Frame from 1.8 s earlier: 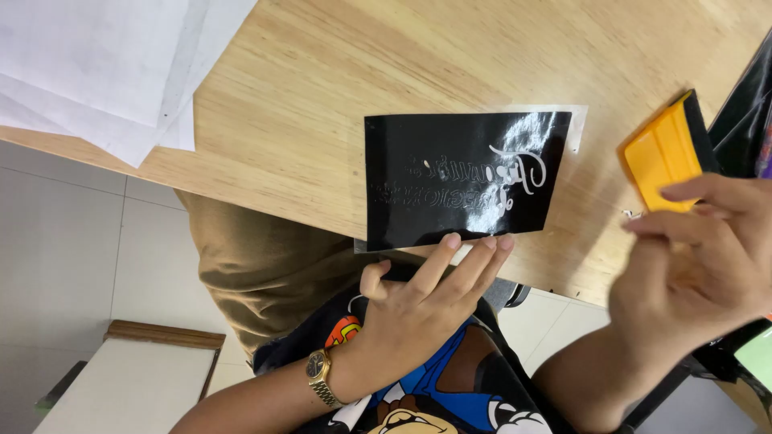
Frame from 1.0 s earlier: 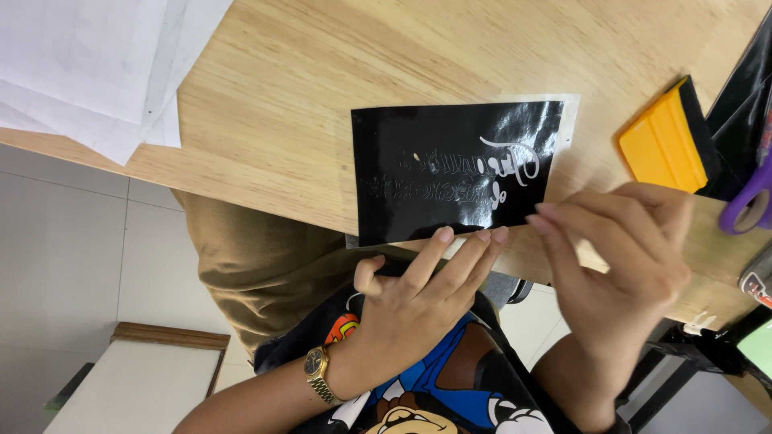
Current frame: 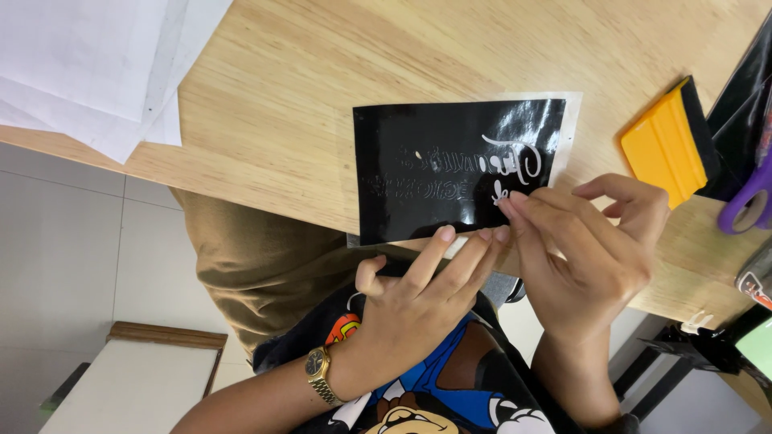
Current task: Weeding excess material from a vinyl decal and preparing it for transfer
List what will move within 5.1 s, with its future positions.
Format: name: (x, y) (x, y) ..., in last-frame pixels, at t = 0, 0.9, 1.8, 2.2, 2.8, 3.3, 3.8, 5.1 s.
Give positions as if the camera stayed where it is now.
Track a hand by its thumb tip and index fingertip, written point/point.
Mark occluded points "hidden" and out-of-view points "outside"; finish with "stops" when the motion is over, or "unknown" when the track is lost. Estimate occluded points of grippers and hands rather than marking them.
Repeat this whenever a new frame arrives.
right hand: (514, 186)/(513, 204) (512, 195)/(506, 204) (545, 181)/(538, 194) (650, 205)/(650, 216) (571, 200)/(595, 201) (500, 175)/(503, 190) (512, 166)/(508, 184) (537, 177)/(525, 188)

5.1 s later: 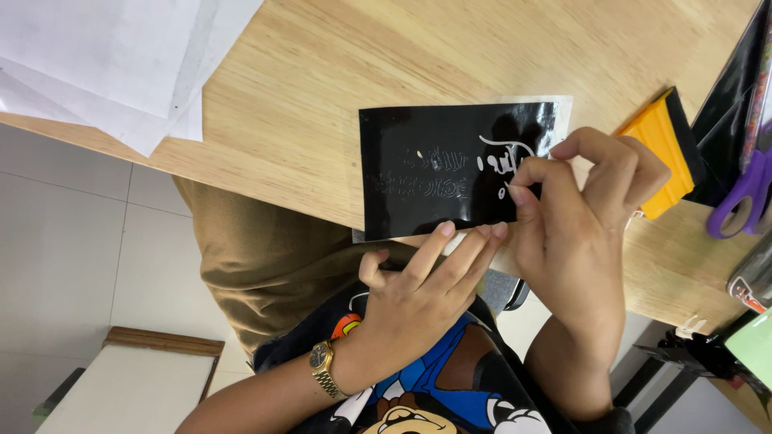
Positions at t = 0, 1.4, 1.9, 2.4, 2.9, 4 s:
left hand: (481, 266)/(496, 233) (481, 268)/(494, 235) (481, 266)/(497, 234) (480, 266)/(493, 237) (475, 264)/(498, 234) (486, 306)/(492, 261)
right hand: (532, 178)/(520, 189) (503, 191)/(515, 204) (505, 189)/(514, 205) (516, 190)/(519, 195) (534, 190)/(527, 205) (533, 189)/(536, 192)

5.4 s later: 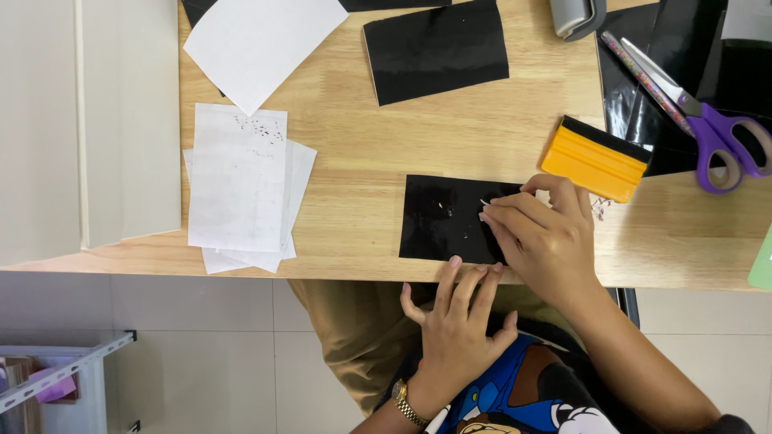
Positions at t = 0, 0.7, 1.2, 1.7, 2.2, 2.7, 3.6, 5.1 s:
right hand: (485, 207)/(488, 210) (483, 214)/(487, 215) (500, 218)/(495, 217) (491, 223)/(495, 212) (490, 212)/(495, 215) (610, 233)/(601, 224) (519, 233)/(519, 231) (519, 234)/(520, 232)

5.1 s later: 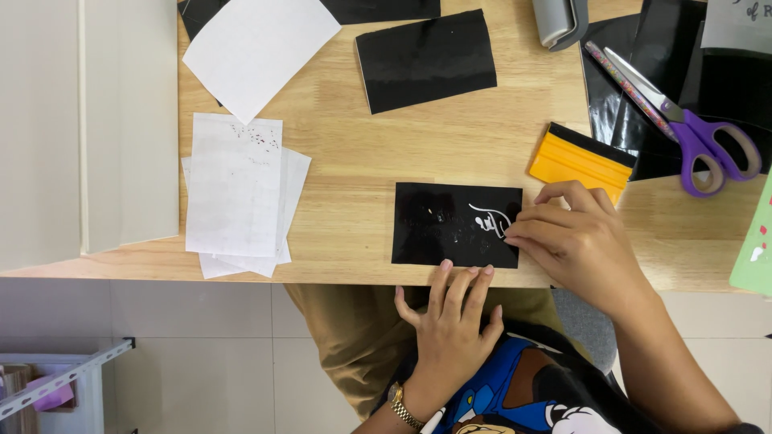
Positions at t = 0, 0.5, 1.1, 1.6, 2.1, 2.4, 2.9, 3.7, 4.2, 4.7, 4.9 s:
white paper letter stem: (496, 225) (493, 219) (494, 218) (504, 209) (590, 211) hidden hidden hidden hidden hidden hidden
right hand: (509, 237)/(510, 235) (516, 237)/(503, 229) (518, 219)/(511, 216) (519, 201)/(518, 200) (607, 207)/(608, 209) (612, 196)/(624, 201) (515, 224)/(515, 219) (488, 222)/(496, 226) (497, 213)/(500, 218) (488, 226)/(493, 225) (487, 222)/(494, 220)

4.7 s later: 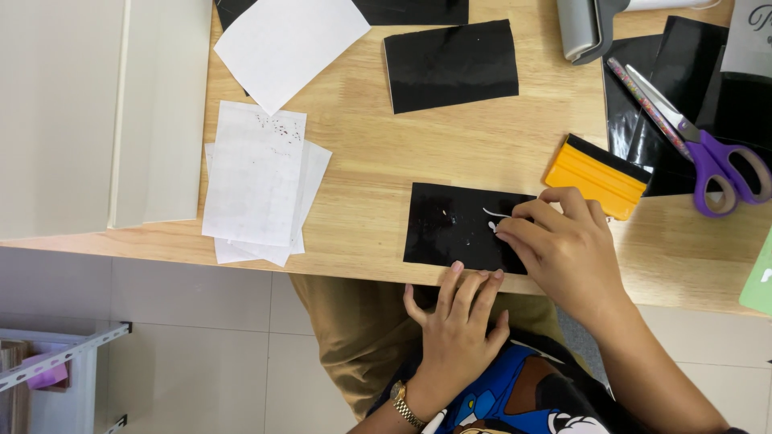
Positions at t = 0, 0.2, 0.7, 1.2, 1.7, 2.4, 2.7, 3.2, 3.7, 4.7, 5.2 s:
small white paper script letters: (493, 225) (493, 226) (500, 226) (507, 230) (530, 227) (585, 220) hidden hidden hidden hidden hidden
left hand: (501, 308)/(497, 276) (500, 307)/(498, 277) (501, 309)/(499, 276) (502, 309)/(499, 276) (502, 310)/(499, 276) (502, 311)/(498, 275) (501, 309)/(498, 275) (501, 309)/(498, 275) (500, 308)/(497, 274) (502, 311)/(499, 275) (498, 271)/(498, 277)
right hand: (500, 231)/(505, 229) (500, 227)/(506, 225) (507, 221)/(509, 215) (518, 220)/(518, 221) (538, 230)/(537, 222) (601, 221)/(593, 210) (510, 235)/(514, 231) (506, 227)/(515, 232) (507, 229)/(510, 225) stops

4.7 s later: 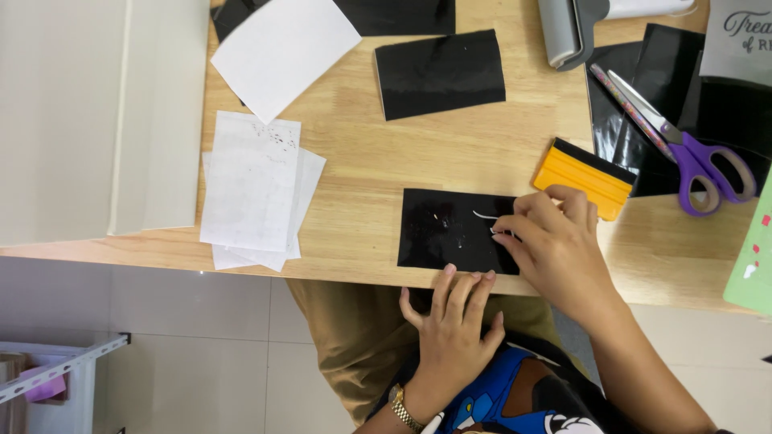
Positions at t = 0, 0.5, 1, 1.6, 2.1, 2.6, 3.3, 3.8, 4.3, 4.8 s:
long curled white paper strip: (489, 217) (489, 217) (489, 217) (489, 217) (489, 217) (489, 217) (495, 219) (495, 218) (507, 216) (571, 188)
left hand: (496, 311)/(492, 276) (491, 272)/(491, 278) (480, 275)/(487, 277) (490, 311)/(483, 272) (492, 310)/(488, 276) (489, 308)/(489, 279) stops
right hand: (497, 235)/(501, 228) (497, 234)/(501, 225) (490, 230)/(493, 219) (591, 253)/(563, 251) (510, 241)/(514, 237) (510, 237)/(515, 241) (508, 238)/(511, 236) (519, 224)/(518, 226) (541, 206)/(540, 205) (608, 197)/(608, 191)

